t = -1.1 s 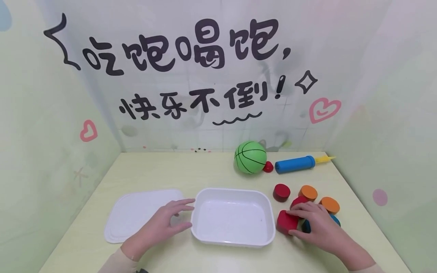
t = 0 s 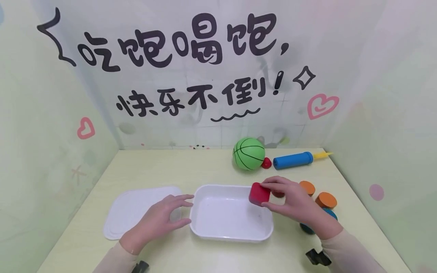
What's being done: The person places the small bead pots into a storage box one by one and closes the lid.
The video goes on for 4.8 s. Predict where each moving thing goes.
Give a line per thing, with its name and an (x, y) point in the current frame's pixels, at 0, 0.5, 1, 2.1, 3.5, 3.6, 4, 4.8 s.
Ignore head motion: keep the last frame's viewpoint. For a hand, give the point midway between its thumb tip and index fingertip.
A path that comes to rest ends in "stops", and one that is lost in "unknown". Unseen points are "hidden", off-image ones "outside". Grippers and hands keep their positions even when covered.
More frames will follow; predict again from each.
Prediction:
red square bead pot: (259, 194) (225, 207) (207, 218) (205, 222) stops
blue round bead pot: (307, 228) (307, 228) (307, 228) (307, 228) (310, 223) (310, 223) (307, 221) (260, 198)
right hand: (263, 198) (227, 209) (208, 221) (224, 219) (313, 228) (314, 228) (310, 225) (263, 201)

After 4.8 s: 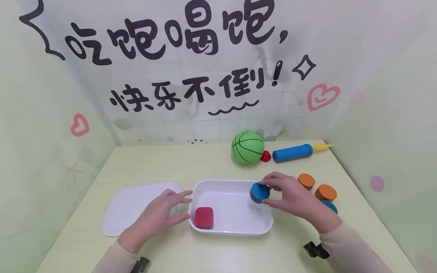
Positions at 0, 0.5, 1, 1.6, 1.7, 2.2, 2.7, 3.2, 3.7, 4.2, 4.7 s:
blue round bead pot: (259, 193) (228, 193) (214, 196) (210, 198) stops
right hand: (262, 195) (227, 195) (214, 198) (211, 201) (211, 200) (220, 197) (247, 195) (275, 192) (305, 199) (326, 213) (329, 213)

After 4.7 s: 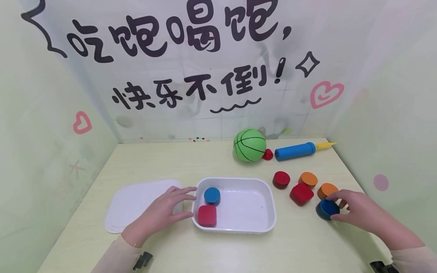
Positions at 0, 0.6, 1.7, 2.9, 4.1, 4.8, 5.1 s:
blue round bead pot: (328, 209) (317, 203) (249, 202) (225, 218) stops
right hand: (332, 211) (320, 208) (251, 206) (227, 221) (290, 193) (305, 194) (304, 194)

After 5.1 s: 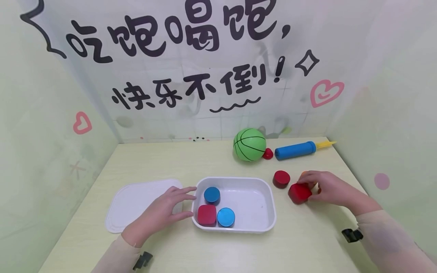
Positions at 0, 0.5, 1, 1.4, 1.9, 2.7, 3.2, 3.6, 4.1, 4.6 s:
red square bead pot: (300, 193) (299, 191) (283, 182) (258, 184) (238, 190) (229, 195) stops
right hand: (304, 194) (304, 193) (288, 187) (263, 188) (241, 193) (231, 197) (231, 199) (238, 194) (271, 185) (305, 184)

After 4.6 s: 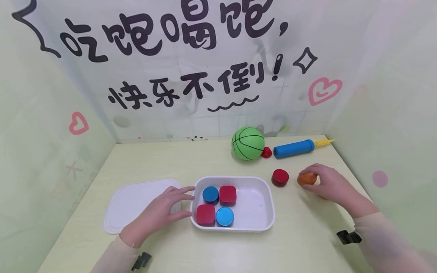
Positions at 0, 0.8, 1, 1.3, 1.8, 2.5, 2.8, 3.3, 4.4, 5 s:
orange round bead pot: (327, 189) (327, 190) (327, 189) (327, 190) (312, 188) (270, 197) (253, 208) (245, 214) stops
right hand: (303, 182) (328, 191) (329, 192) (329, 192) (315, 190) (273, 201) (254, 212) (244, 218) (273, 181) (283, 177)

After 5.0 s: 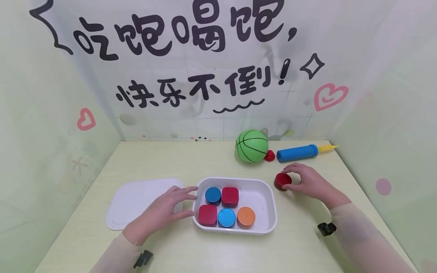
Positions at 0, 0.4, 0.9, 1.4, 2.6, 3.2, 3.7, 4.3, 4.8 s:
red round bead pot: (283, 181) (283, 181) (283, 179) (272, 180) (248, 195) stops
right hand: (286, 181) (286, 182) (286, 181) (275, 183) (248, 199) (249, 200) (282, 180) (311, 179) (313, 184)

